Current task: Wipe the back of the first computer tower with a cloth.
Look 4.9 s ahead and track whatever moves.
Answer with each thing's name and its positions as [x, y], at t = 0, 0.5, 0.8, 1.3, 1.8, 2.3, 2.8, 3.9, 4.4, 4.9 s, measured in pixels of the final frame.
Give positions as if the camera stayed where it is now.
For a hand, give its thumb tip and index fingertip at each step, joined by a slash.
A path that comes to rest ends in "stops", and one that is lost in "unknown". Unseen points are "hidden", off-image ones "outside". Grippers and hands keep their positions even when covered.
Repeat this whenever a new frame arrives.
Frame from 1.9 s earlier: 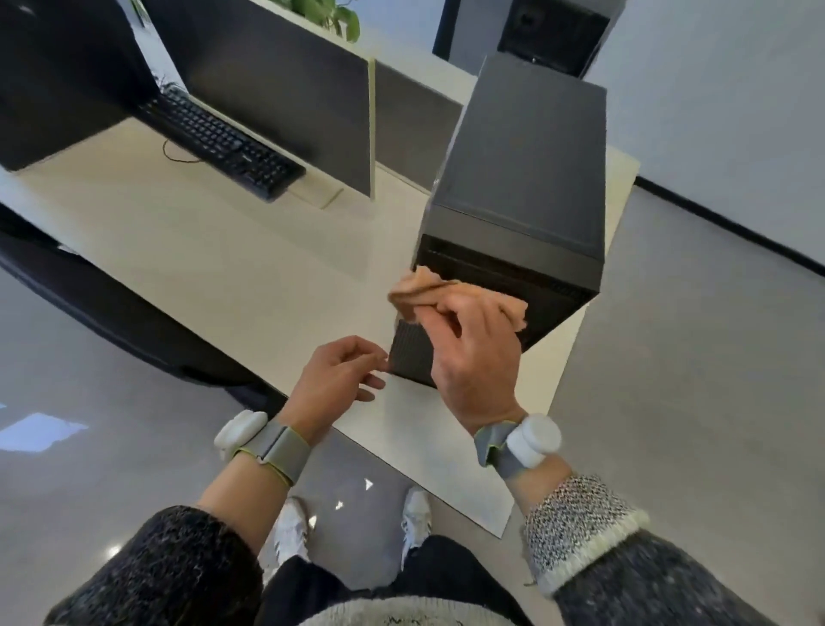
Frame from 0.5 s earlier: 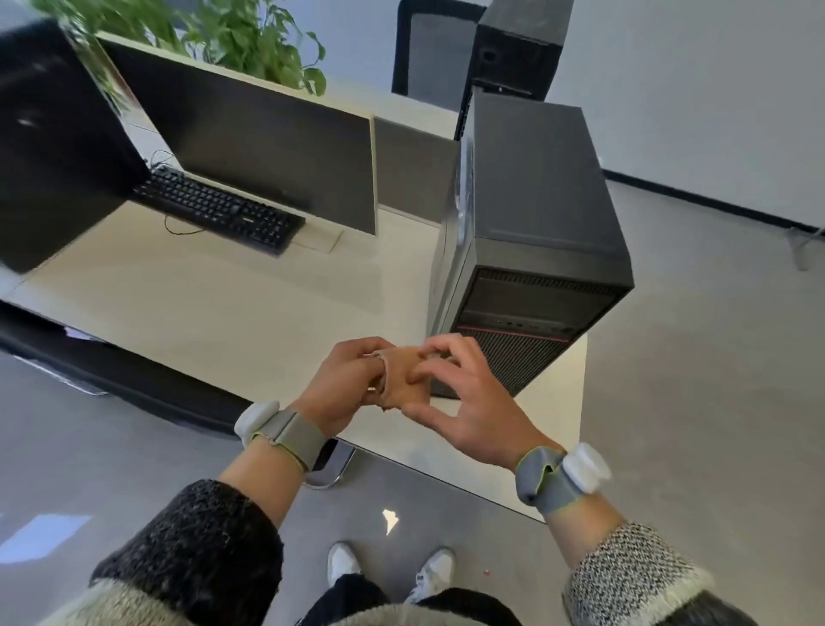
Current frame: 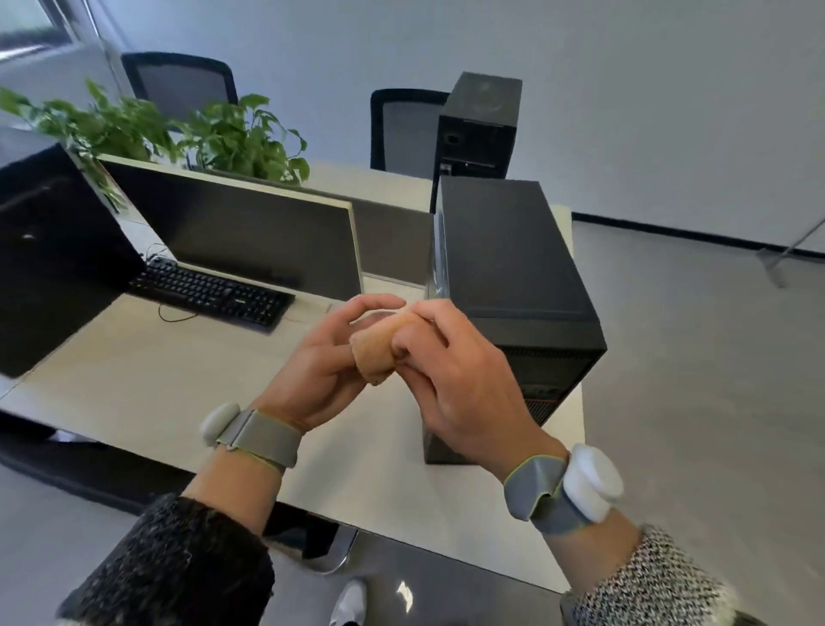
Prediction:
orange cloth: [380, 346] [458, 271] [467, 266] [590, 290] [640, 288] [664, 350] [622, 403] [609, 401] [606, 389] [597, 395]
black computer tower with side vent: [505, 314] [482, 304] [488, 309] [496, 311] [496, 349] [490, 354] stops
left hand: [387, 355]/[404, 311] [438, 192]/[421, 184] [468, 190]/[453, 185] [452, 209]/[422, 210] [412, 282]/[358, 296] [512, 309]/[511, 295] [522, 311]/[513, 294] [529, 305]/[513, 276] stops
right hand: [402, 354]/[402, 339] [463, 288]/[461, 280] [472, 288]/[473, 281] [598, 318]/[596, 308] [654, 307]/[654, 302] [658, 368]/[682, 365] [640, 393]/[637, 394] [631, 384]/[622, 403] [626, 378]/[605, 398] [616, 378]/[595, 407]

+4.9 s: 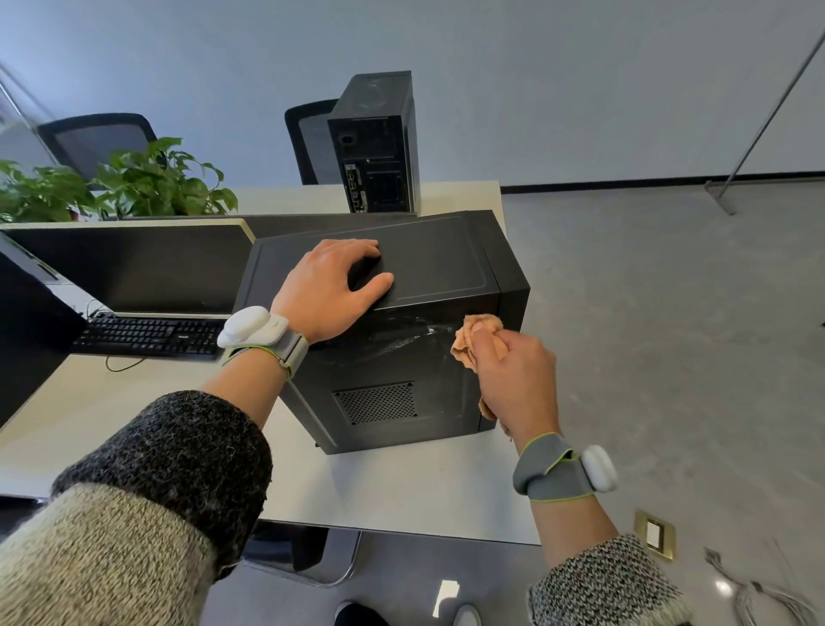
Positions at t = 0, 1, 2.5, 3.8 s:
orange cloth: [476, 342] [444, 339] [424, 342] [398, 341]
right hand: [486, 322]/[478, 354] [448, 314]/[452, 328] [432, 320]/[449, 337] [404, 312]/[412, 333]

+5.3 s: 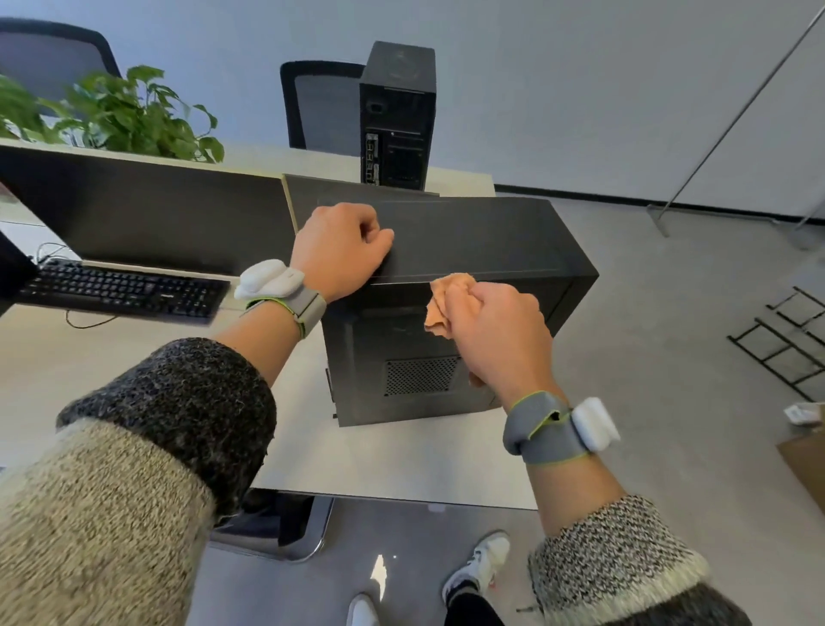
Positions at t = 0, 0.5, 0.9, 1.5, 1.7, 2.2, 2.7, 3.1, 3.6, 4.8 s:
orange cloth: [446, 305] [430, 316] [422, 319] [393, 319] [385, 326] [362, 330] [329, 326] [317, 332] [336, 340] [361, 351]
right hand: [466, 285]/[463, 324] [442, 292]/[444, 326] [436, 293]/[435, 326] [411, 297]/[415, 328] [401, 308]/[402, 330] [378, 306]/[384, 332] [347, 297]/[354, 326] [331, 313]/[336, 350] [347, 321]/[354, 364] [371, 326]/[369, 360]

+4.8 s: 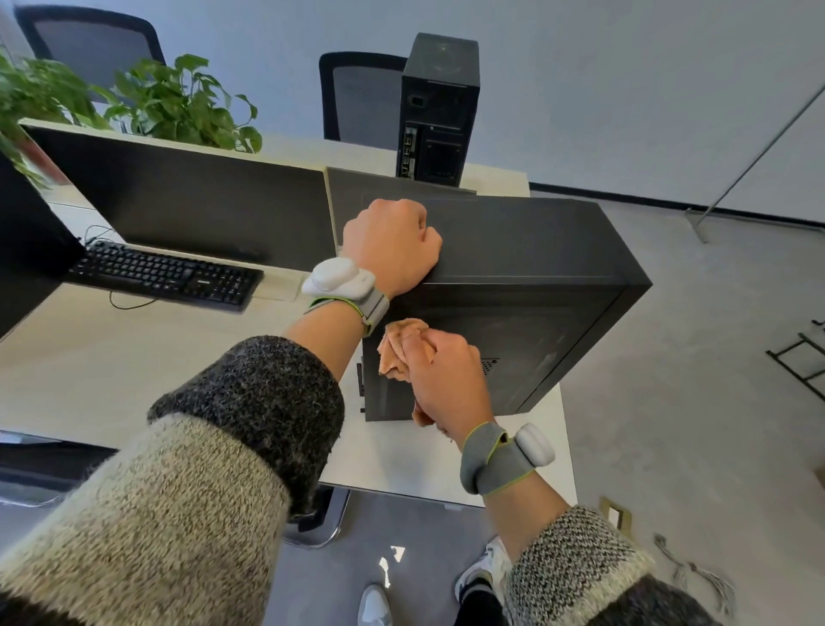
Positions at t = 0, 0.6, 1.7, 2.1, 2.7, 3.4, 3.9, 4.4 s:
orange cloth: [400, 350] [414, 358] [438, 343] [456, 330] [469, 331] [487, 365] [507, 352] [516, 346]
left hand: [425, 226]/[412, 246] [423, 224]/[415, 246] [424, 221]/[413, 245] [427, 222]/[417, 244] [428, 221]/[418, 244] [424, 224]/[411, 248] [462, 227]/[453, 248] [454, 222]/[449, 246]
right hand: [411, 325]/[407, 359] [428, 336]/[421, 372] [453, 323]/[446, 358] [473, 310]/[464, 350] [486, 311]/[476, 357] [499, 342]/[494, 384] [526, 328]/[511, 367] [531, 325]/[525, 369]

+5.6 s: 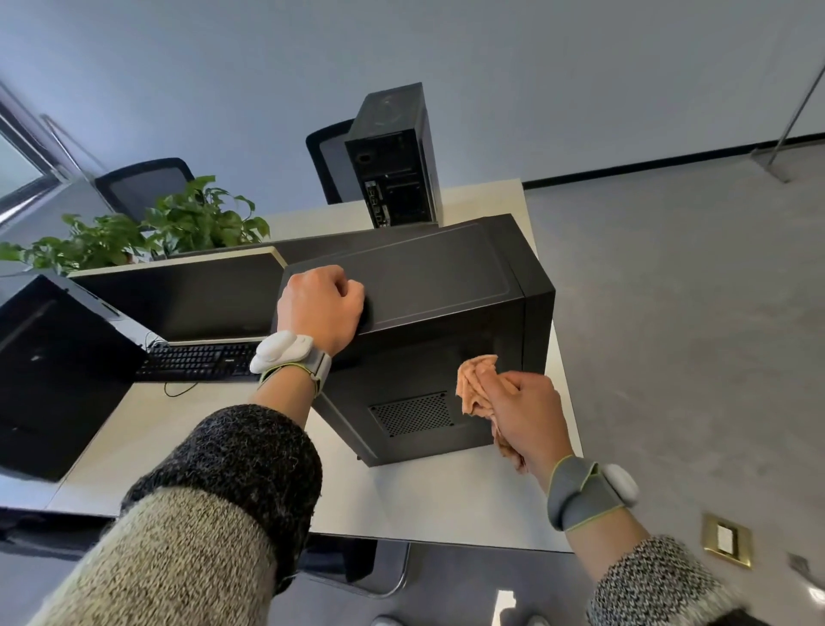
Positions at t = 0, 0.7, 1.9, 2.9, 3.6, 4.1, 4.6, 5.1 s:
orange cloth: [477, 387] [504, 387] [532, 392] [501, 375] [487, 401] [474, 378] [458, 379] [453, 402]
right hand: [481, 359]/[482, 402] [506, 355]/[506, 400] [541, 366]/[541, 406] [511, 352]/[505, 387] [498, 374]/[493, 411] [487, 358]/[479, 388] [470, 358]/[464, 396] [458, 373]/[449, 414]

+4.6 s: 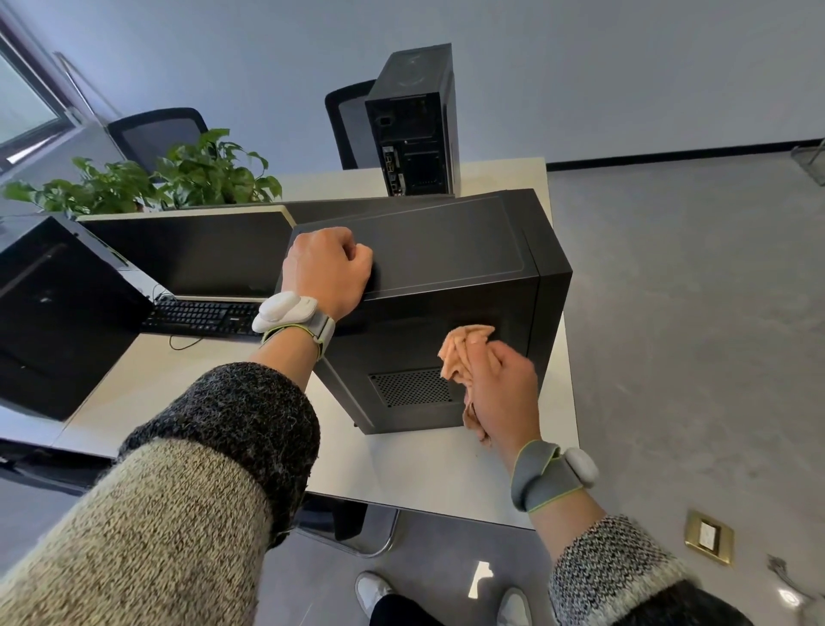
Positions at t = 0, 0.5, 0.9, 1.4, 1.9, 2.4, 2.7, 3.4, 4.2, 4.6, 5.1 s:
orange cloth: [462, 355] [454, 378] [440, 376] [434, 387] [419, 361] [412, 366] [399, 355] [374, 376] [346, 396] [317, 395] [336, 266]
left hand: [357, 244]/[352, 269] [358, 244]/[351, 269] [356, 243]/[350, 269] [356, 246]/[349, 270] [354, 245]/[348, 269] [357, 244]/[351, 269] [360, 242]/[354, 268] [325, 235]/[317, 265] [280, 275]/[285, 313] [281, 275]/[292, 312] [276, 282]/[285, 314]
right hand: [476, 334]/[466, 373] [462, 349]/[449, 389] [449, 344]/[433, 388] [440, 358]/[434, 405] [430, 336]/[426, 383] [424, 342]/[421, 384] [411, 331]/[410, 376] [386, 348]/[390, 398] [355, 374]/[353, 418] [323, 373]/[326, 411] [328, 257]/[350, 253]

